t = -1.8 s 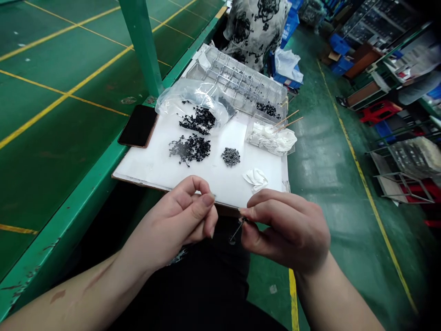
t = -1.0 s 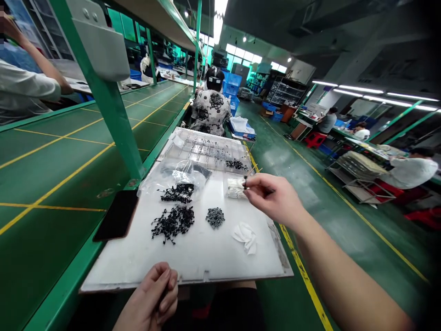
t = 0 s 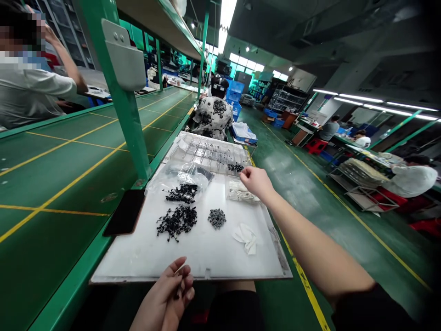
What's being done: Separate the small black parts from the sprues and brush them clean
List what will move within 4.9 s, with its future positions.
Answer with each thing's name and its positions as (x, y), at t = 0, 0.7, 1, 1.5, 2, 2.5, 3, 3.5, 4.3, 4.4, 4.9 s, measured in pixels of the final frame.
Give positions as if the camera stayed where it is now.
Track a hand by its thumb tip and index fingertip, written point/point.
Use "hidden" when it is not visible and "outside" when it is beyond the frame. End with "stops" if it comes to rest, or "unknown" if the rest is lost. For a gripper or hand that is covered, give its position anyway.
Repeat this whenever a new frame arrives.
thin blue-handled brush: hidden hidden hidden hidden hidden (286, 263) (266, 242) (277, 266) (286, 256) (294, 242) (272, 234)
small black stemmed plastic part: hidden hidden (232, 283) (243, 280) (243, 289) (230, 276) (217, 275) (219, 278) (215, 283) (212, 286) (198, 277)
left hand: (187, 274)/(184, 258) (222, 260)/(219, 253) (230, 264)/(227, 259) (222, 264)/(223, 263) (249, 296)/(245, 301) (230, 281)/(231, 296) (217, 281)/(219, 291) (217, 282)/(218, 295) (213, 288)/(214, 302) (209, 287)/(211, 301) (200, 278)/(199, 292)
right hand: (237, 176)/(242, 179) (226, 291)/(219, 282) (240, 289)/(231, 284) (253, 282)/(249, 279) (246, 291)/(238, 289) (325, 236)/(298, 247) (304, 227)/(285, 247) (308, 263)/(300, 265) (327, 246)/(311, 259) (334, 228)/(310, 246) (223, 221)/(228, 220)

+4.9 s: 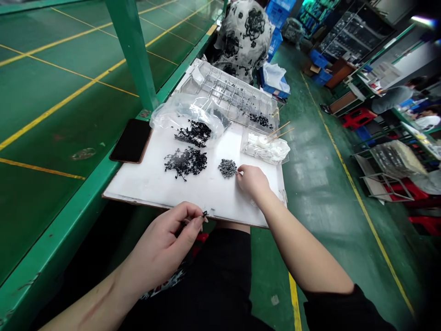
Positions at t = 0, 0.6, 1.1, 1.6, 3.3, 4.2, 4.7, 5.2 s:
thin blue-handled brush: (299, 192) (272, 182) hidden hidden hidden (291, 226) (285, 226) (290, 186)
small black stemmed plastic part: (205, 214) (216, 218) (236, 234) (233, 234) (214, 215) (219, 223) (220, 224) (201, 216)
left hand: (207, 215)/(204, 226) (214, 221)/(215, 228) (231, 236)/(234, 247) (227, 238)/(232, 248) (216, 214)/(210, 223) (220, 225)/(215, 232) (223, 227)/(217, 234) (201, 211)/(197, 220)
right hand: (233, 172)/(238, 173) (247, 184)/(249, 183) (242, 249)/(244, 238) (233, 244)/(235, 232) unknown

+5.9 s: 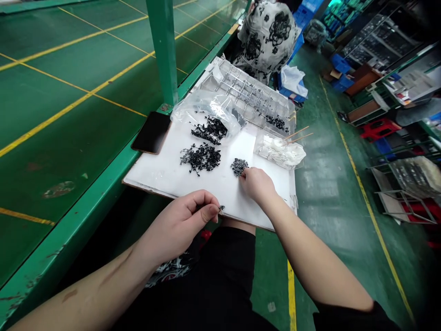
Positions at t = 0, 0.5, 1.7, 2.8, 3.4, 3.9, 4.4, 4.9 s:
thin blue-handled brush: (325, 214) (343, 244) (308, 240) hidden hidden hidden hidden (324, 233)
small black stemmed plastic part: (221, 208) (251, 227) (259, 232) hidden hidden hidden hidden hidden
small black stemmed plastic part: hidden hidden hidden hidden hidden (260, 227) (268, 240) (256, 223)
left hand: (222, 202)/(216, 215) (254, 222)/(244, 234) (253, 229)/(250, 239) (226, 195)/(216, 189) (247, 216)/(240, 210) (264, 236)/(269, 229) (278, 243)/(266, 250) (259, 227)/(250, 234)
right hand: (237, 177)/(242, 178) (280, 223)/(280, 222) (258, 242)/(255, 236) (262, 159)/(259, 156) (246, 229)/(234, 226) (272, 239)/(271, 236) (268, 245)/(268, 235) outside

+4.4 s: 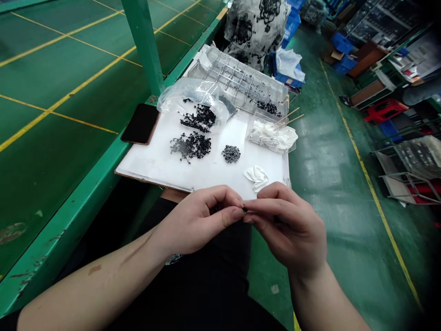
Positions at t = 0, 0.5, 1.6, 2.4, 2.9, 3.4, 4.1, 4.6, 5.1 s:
thin blue-handled brush: hidden (304, 205) (294, 211) hidden hidden hidden hidden (291, 205) (268, 202)
small black stemmed plastic part: (244, 210) (234, 197) (229, 195) (227, 198) (209, 193) (205, 191) (206, 191) (227, 199) (222, 200)
left hand: (250, 210)/(242, 219) (236, 199)/(230, 207) (230, 197)/(227, 204) (226, 199)/(224, 206) (210, 192)/(207, 200) (206, 192)/(204, 200) (208, 192)/(206, 201) (225, 202)/(223, 212) (218, 200)/(218, 214)
right hand: (246, 215)/(242, 204) outside (394, 203)/(328, 227) unknown

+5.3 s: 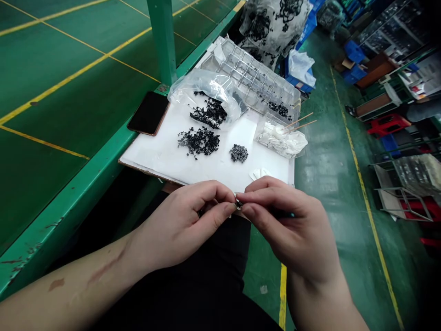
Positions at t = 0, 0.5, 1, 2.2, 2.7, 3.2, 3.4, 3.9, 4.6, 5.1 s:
thin blue-handled brush: (291, 214) (284, 211) (277, 209) (289, 207) (284, 206) hidden hidden hidden hidden hidden
small black stemmed plastic part: (238, 203) (238, 200) (227, 188) (231, 194) (230, 194) (222, 192) (216, 186) (211, 183) (213, 187) (231, 197)
left hand: (236, 203)/(232, 214) (232, 196)/(229, 203) (234, 186)/(228, 188) (232, 191)/(227, 203) (230, 191)/(228, 203) (219, 190)/(216, 199) (214, 184)/(209, 194) (210, 178)/(208, 192) (214, 185)/(211, 196) (230, 196)/(227, 209)
right hand: (241, 210)/(233, 200) (239, 207)/(240, 207) (234, 208)/(241, 207) (438, 201)/(355, 232) (438, 199)/(352, 233) unknown

